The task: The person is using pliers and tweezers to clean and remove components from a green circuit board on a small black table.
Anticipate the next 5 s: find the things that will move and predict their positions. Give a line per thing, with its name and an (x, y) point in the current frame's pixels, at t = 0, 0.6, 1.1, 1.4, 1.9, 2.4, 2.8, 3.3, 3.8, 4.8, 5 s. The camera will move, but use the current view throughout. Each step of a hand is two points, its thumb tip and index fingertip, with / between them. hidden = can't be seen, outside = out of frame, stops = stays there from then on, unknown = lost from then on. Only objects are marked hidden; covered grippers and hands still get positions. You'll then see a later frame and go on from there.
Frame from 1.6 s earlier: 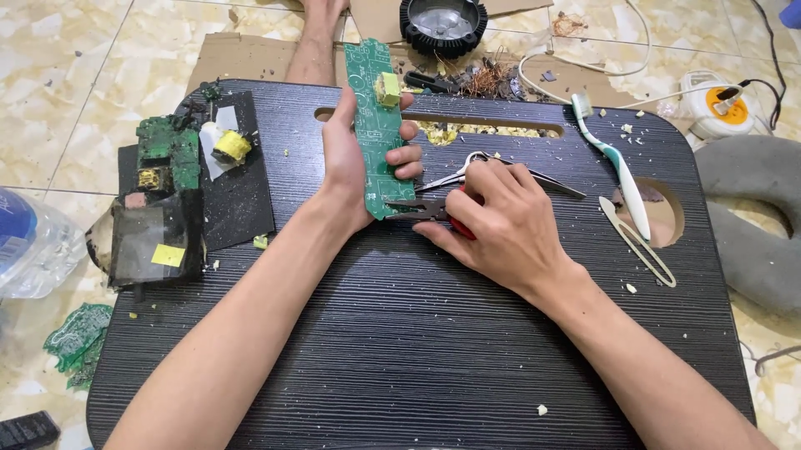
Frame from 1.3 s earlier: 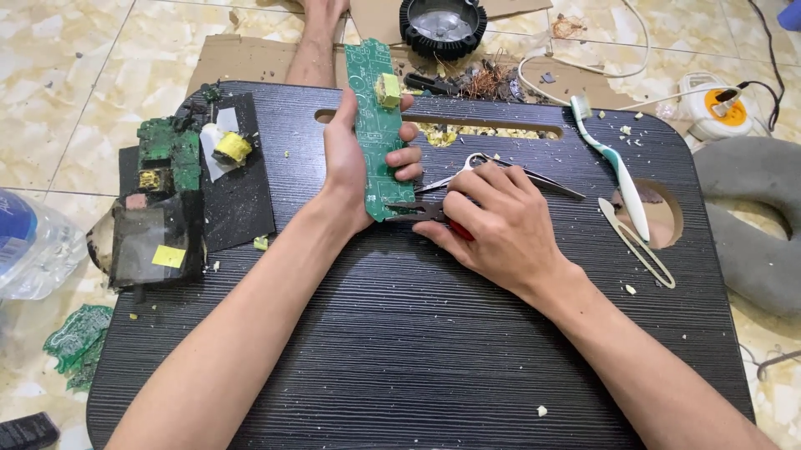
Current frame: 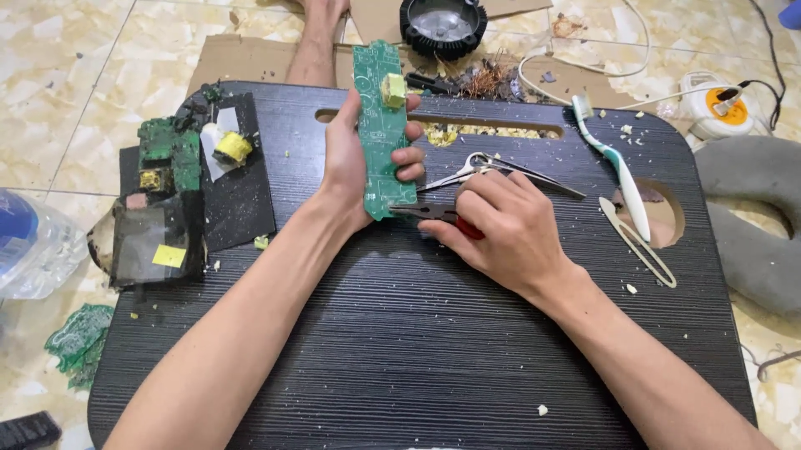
long green circuit board: (384, 130) (381, 129) (381, 128) (381, 129) (381, 132) (383, 130) (381, 132) (375, 132) (372, 127) (337, 127) (335, 125)
red-handled pliers: (452, 215) (456, 210) (454, 208) (455, 208) (451, 211) (448, 218) (454, 210) (453, 212) (462, 208) (461, 195) (457, 199)
left hand: (353, 87)/(416, 97) (349, 87)/(412, 92) (349, 88)/(413, 93) (348, 87)/(411, 95) (350, 90)/(409, 100) (351, 87)/(413, 98) (349, 89)/(409, 98) (340, 91)/(400, 99) (335, 91)/(400, 85) (281, 126)/(363, 102) (279, 128)/(360, 100)
right hand: (424, 222)/(465, 223) (432, 219)/(466, 212) (435, 219)/(468, 222) (433, 221)/(472, 227) (427, 218)/(470, 228) (419, 225)/(465, 229) (424, 221)/(466, 219) (426, 220)/(469, 224) (435, 213)/(471, 225) (440, 204)/(467, 213) (435, 206)/(468, 217)

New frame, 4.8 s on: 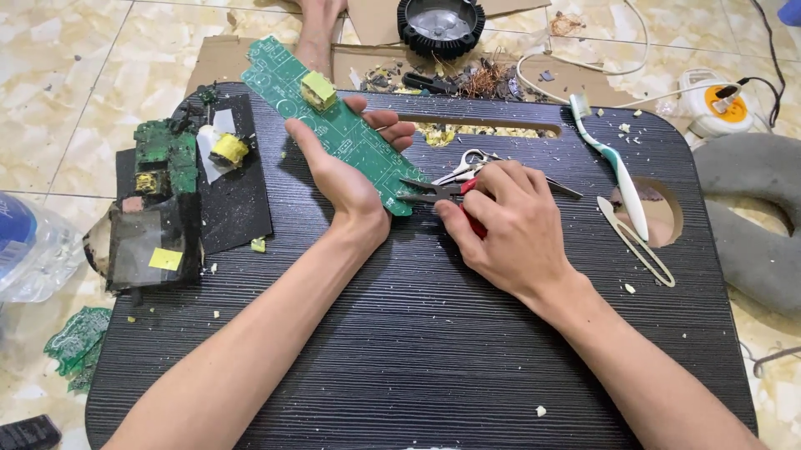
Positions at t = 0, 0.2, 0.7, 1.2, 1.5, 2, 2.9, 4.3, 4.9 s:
long green circuit board: (335, 127) (334, 125) (353, 125) (367, 127) (371, 128) (371, 127) (363, 127) (391, 141) (393, 142)
red-handled pliers: (461, 195) (456, 199) (472, 188) (481, 176) (483, 176) (480, 177) (458, 179) (486, 175) (486, 171)
left hand: (279, 127)/(361, 102) (277, 129)/(358, 100) (298, 115)/(380, 92) (401, 147)/(385, 86) (395, 138)/(393, 90) (396, 123)/(391, 85) (387, 116)/(385, 88) (330, 90)/(429, 88) (355, 88)/(440, 94)
right hand: (439, 205)/(467, 213) (434, 207)/(467, 218) (448, 189)/(476, 209) (463, 177)/(482, 199) (466, 174)/(481, 193) (450, 186)/(482, 206) (431, 191)/(465, 210) (471, 179)/(494, 209) (469, 175)/(483, 200)

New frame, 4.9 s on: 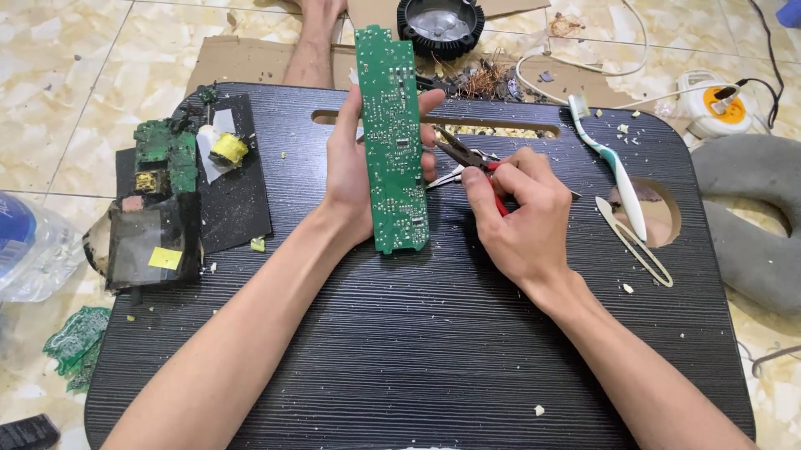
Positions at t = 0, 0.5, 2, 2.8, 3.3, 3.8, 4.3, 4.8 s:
long green circuit board: (392, 140) (392, 144) (354, 143) (355, 143) (353, 144) (368, 144) (376, 147) (370, 142)
red-handled pliers: (486, 169) (484, 170) (452, 192) (454, 187) (452, 186) (464, 182) (464, 181) (481, 193)
left hand: (354, 86)/(439, 92) (352, 87)/(424, 91) (290, 122)/(366, 105) (285, 122)/(363, 103) (286, 123)/(364, 104) (298, 111)/(379, 101) (317, 102)/(397, 103) (313, 94)/(386, 96)
right hand: (469, 173)/(482, 198) (470, 174)/(481, 195) (442, 192)/(464, 214) (439, 186)/(473, 188) (434, 187)/(460, 187) (450, 174)/(468, 171) (449, 173)/(460, 169) (458, 187)/(479, 179)

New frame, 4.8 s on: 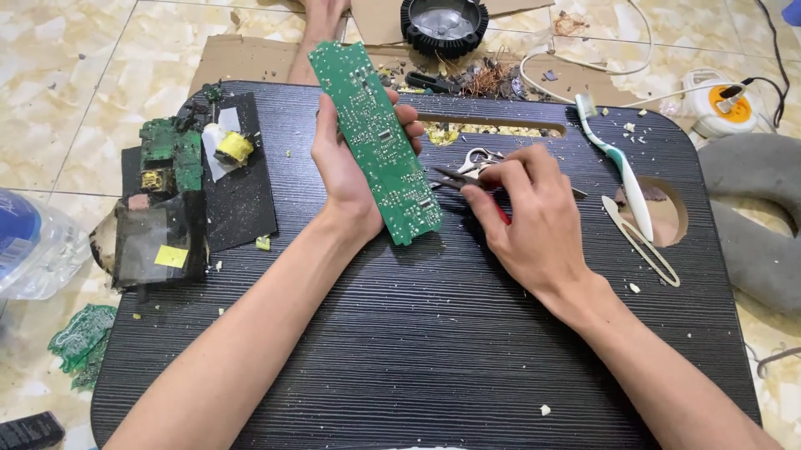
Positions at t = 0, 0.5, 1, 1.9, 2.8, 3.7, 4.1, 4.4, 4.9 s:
red-handled pliers: (488, 194) (465, 215) (465, 217) (456, 225) stops
metal tweezers: (577, 191) (577, 191) (577, 191) (535, 172) (450, 174) (459, 177) (447, 182) (448, 181) (475, 207)
right hand: (463, 187)/(484, 179) (448, 219)/(461, 206) (448, 224)/(458, 206) (521, 170)/(527, 159) (444, 175)/(451, 172) (443, 177)/(451, 175) (436, 178)/(450, 185) (432, 175)/(447, 184) (460, 202)/(473, 197)

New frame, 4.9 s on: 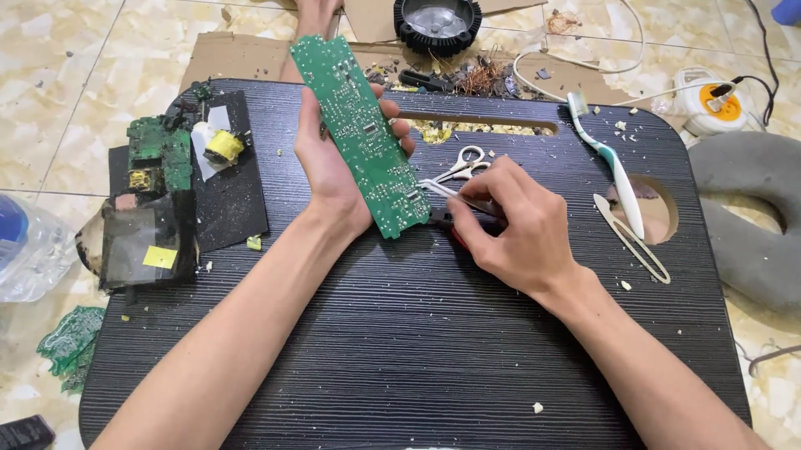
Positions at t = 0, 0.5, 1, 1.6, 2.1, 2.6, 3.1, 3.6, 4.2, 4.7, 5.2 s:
long green circuit board: (360, 135) (359, 137) (362, 139) (373, 131) (376, 121) stops
metal tweezers: (468, 205) (467, 207) (462, 213) (473, 176) (496, 177) (484, 183) stops
left hand: (305, 87)/(374, 86) (302, 89)/(373, 87) (305, 91)/(376, 91) (335, 87)/(382, 69) (339, 83)/(389, 82) (339, 87)/(396, 76) (345, 86)/(413, 86) (345, 83)/(419, 90) (346, 89)/(411, 85) (347, 88)/(400, 81) (345, 90)/(399, 82)
right hand: (455, 201)/(468, 196) (463, 209)/(466, 202) (460, 217)/(466, 213) (460, 194)/(455, 155) (512, 151)/(471, 166) (466, 179)/(458, 174) (458, 184)/(451, 173) (457, 184)/(450, 178) (460, 183)/(453, 176) (460, 189)/(455, 183) (455, 187)/(462, 176)

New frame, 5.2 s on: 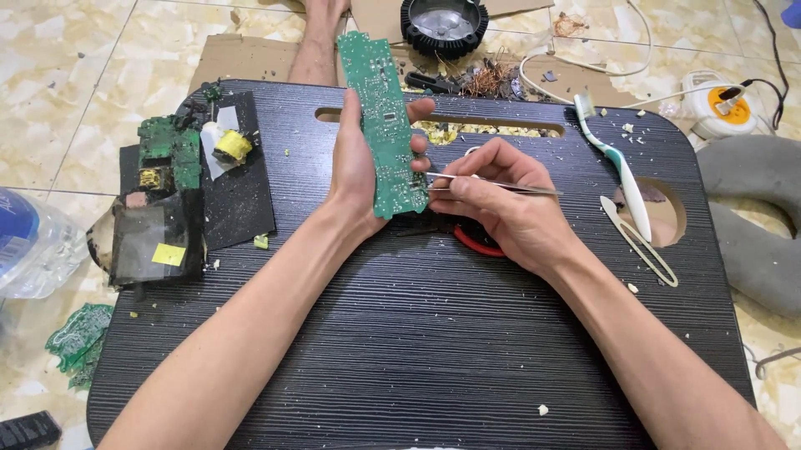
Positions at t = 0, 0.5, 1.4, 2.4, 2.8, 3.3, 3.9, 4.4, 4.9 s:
left hand: (350, 90)/(404, 82) (348, 89)/(426, 98) (348, 91)/(433, 107) (344, 91)/(429, 106) (345, 93)/(430, 109) (349, 95)/(431, 112) stops
right hand: (460, 186)/(466, 175) (457, 187)/(464, 178) (453, 189)/(463, 179) (450, 187)/(458, 178) (450, 189)/(458, 179) (455, 189)/(462, 181) (454, 194)/(463, 186) (451, 200)/(462, 186) (451, 203)/(462, 187)

